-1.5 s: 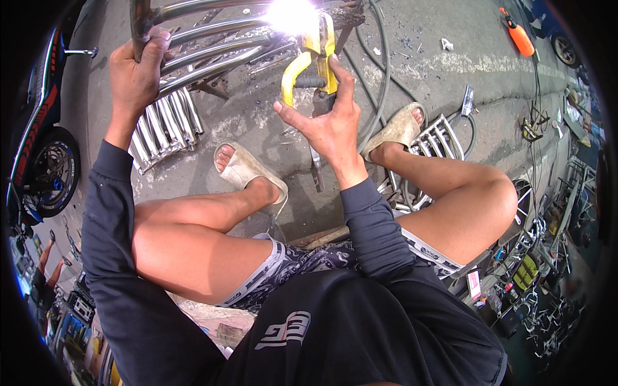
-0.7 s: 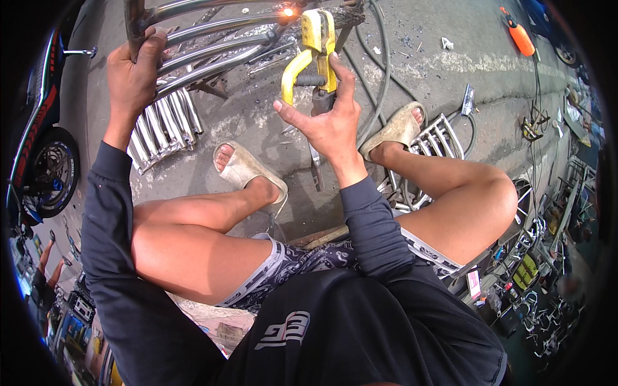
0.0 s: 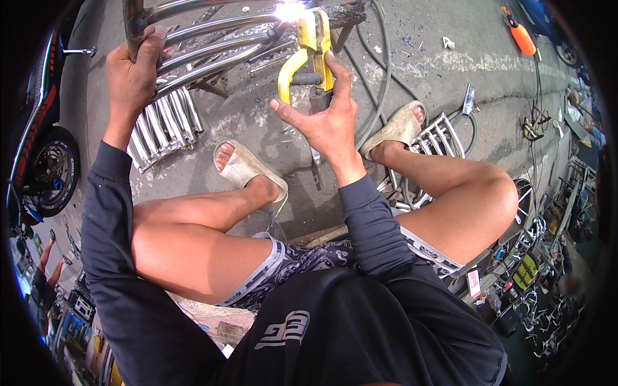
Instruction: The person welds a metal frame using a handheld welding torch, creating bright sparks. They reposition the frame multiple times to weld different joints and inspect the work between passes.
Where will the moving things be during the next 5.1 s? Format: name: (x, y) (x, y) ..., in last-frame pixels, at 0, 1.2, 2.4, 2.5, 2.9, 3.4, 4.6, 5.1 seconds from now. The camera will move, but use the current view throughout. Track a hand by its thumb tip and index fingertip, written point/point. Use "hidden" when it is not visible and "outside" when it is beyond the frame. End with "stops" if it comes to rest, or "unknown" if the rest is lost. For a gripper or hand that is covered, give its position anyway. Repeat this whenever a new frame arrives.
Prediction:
chrome tubular metal rack: (208, 37) (259, 15) outside outside outside outside outside outside
yellow electrode holder: (309, 62) (387, 83) (497, 141) (481, 141) (477, 131) (449, 118) (467, 121) (495, 123)
long welding rod: hidden hidden hidden hidden hidden outside outside (487, 2)
left hand: (157, 35)/(162, 34) outside outside outside outside outside outside outside
right hand: (273, 108)/(329, 55) (350, 98)/(399, 73) (523, 135)/(505, 118) (514, 134)/(494, 120) (483, 133)/(476, 109) (444, 131)/(429, 115) (472, 140)/(465, 96) (471, 150)/(505, 111)

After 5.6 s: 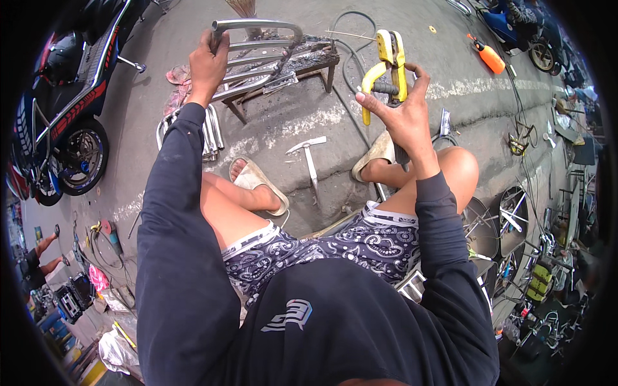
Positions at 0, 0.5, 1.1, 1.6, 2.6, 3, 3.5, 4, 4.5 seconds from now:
chrome tubular metal rack: (256, 60) (273, 58) (262, 54) (261, 53) (268, 56) (278, 58) (282, 61) (282, 62) (273, 61)
yellow electrode holder: (388, 73) (360, 78) (348, 64) (344, 67) (376, 97) (375, 104) (371, 98) (370, 97) (376, 101)
long welding rod: (351, 35) (332, 47) (324, 36) (325, 38) (338, 54) (330, 55) (328, 54) (331, 56) (336, 56)
left hand: (230, 34)/(218, 42) (260, 41)/(245, 38) (250, 31)/(235, 34) (254, 33)/(238, 36) (257, 36)/(240, 40) (265, 48)/(255, 44) (271, 52)/(259, 47) (271, 53)/(260, 48) (254, 54)/(246, 49)
right hand: (359, 97)/(406, 67) (337, 102)/(375, 63) (327, 86)/(361, 51) (324, 91)/(357, 55) (349, 126)/(390, 85) (346, 139)/(390, 91) (344, 135)/(387, 85) (346, 132)/(386, 82) (349, 139)/(393, 89)

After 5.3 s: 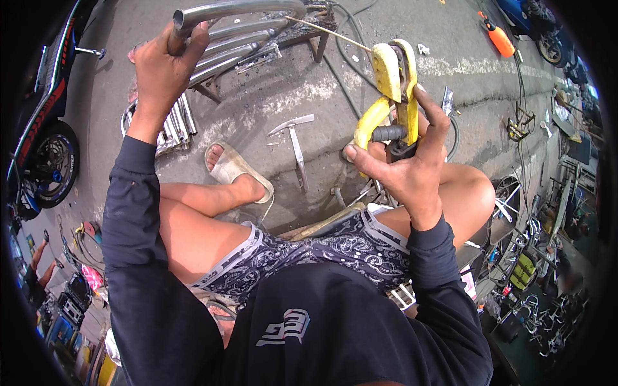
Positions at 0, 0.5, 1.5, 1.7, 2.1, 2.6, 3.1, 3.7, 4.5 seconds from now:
chrome tubular metal rack: (237, 41) (236, 40) (230, 36) (229, 37) (227, 35) (221, 36) (220, 36) (214, 37) (213, 37)
yellow electrode holder: (392, 101) (392, 99) (383, 99) (382, 98) (386, 97) (379, 97) (377, 94) (376, 92) (373, 89)
long welding rod: (330, 32) (333, 32) (327, 30) (328, 31) (330, 24) (324, 28) (323, 28) (319, 22) (318, 19)
left hand: (209, 30)/(196, 30) (211, 31)/(196, 30) (209, 20)/(189, 24) (207, 23)/(188, 25) (203, 17)/(186, 25) (196, 16)/(179, 25) (196, 16)/(178, 25) (185, 10)/(171, 26) (182, 9)/(169, 23)
right hand: (351, 150)/(418, 89) (352, 148)/(420, 86) (343, 147)/(409, 88) (342, 146)/(409, 88) (341, 146)/(411, 90) (339, 145)/(404, 89) (337, 143)/(402, 86) (337, 142)/(402, 85) (331, 136)/(396, 79)

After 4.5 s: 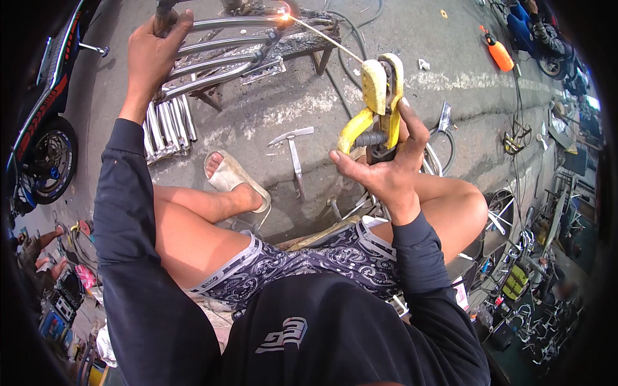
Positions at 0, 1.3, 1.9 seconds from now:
yellow electrode holder: (377, 110) (364, 98) (367, 98)
long welding rod: (327, 38) (320, 33) (317, 28)
left hand: (191, 15)/(177, 28) (179, 7)/(168, 21) (181, 6)/(169, 22)
right hand: (333, 154)/(400, 102) (325, 146)/(387, 91) (326, 144)/(388, 91)

